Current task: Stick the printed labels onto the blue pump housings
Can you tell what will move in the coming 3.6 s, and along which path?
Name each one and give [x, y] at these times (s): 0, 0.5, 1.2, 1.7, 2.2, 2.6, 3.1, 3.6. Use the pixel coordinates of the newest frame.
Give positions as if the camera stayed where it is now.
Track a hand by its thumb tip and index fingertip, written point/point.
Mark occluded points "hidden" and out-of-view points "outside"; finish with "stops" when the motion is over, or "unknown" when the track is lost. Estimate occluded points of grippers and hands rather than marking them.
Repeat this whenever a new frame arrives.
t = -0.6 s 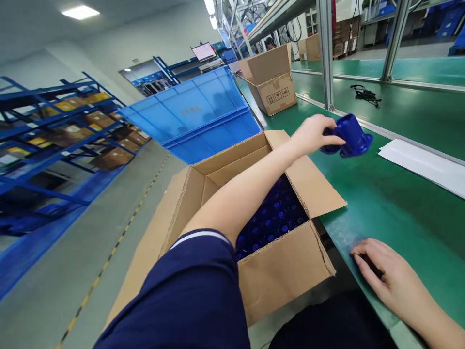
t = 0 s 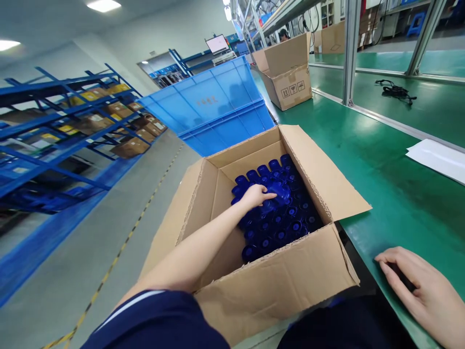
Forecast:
blue pump housing: [280, 194] [282, 201] [287, 204] hidden hidden hidden hidden hidden
left hand: [275, 193]/[268, 196] [277, 202]/[275, 195] [285, 204]/[288, 193] [286, 200]/[285, 192] [286, 200]/[286, 191] [292, 223]/[293, 215] [292, 224]/[293, 216] [294, 221]/[293, 215]

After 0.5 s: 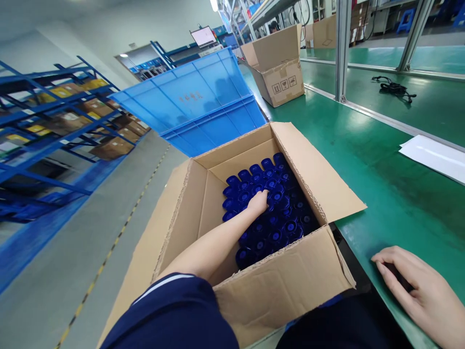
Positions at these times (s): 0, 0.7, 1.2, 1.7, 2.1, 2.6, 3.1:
left hand: [272, 202]/[269, 195] [279, 204]/[282, 193] [281, 199]/[280, 192] [281, 199]/[280, 191] [288, 223]/[288, 215] [288, 224]/[288, 216] [289, 221]/[288, 215]

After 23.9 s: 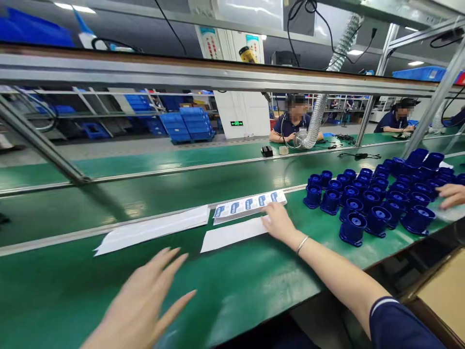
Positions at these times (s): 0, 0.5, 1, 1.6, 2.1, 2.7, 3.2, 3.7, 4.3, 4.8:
white label backing strip: [235, 234] [263, 218] [226, 231] [155, 227] hidden hidden hidden hidden hidden hidden
blue and white printed label: hidden [268, 218] [286, 198] [279, 206] [352, 189] [340, 187] [344, 174] [396, 158] [391, 179] [383, 186]
blue pump housing: [352, 229] [352, 229] [352, 229] [352, 229] [350, 215] [318, 224] [320, 217] [313, 221] [315, 222] [318, 224]
right hand: [261, 221]/[258, 216] [269, 212]/[272, 211] [295, 192]/[293, 197] [286, 202]/[283, 203] [338, 209]/[356, 195] [329, 211]/[353, 192] [331, 195]/[348, 179] [382, 173]/[405, 160] [381, 193]/[396, 180] [369, 198]/[386, 187]

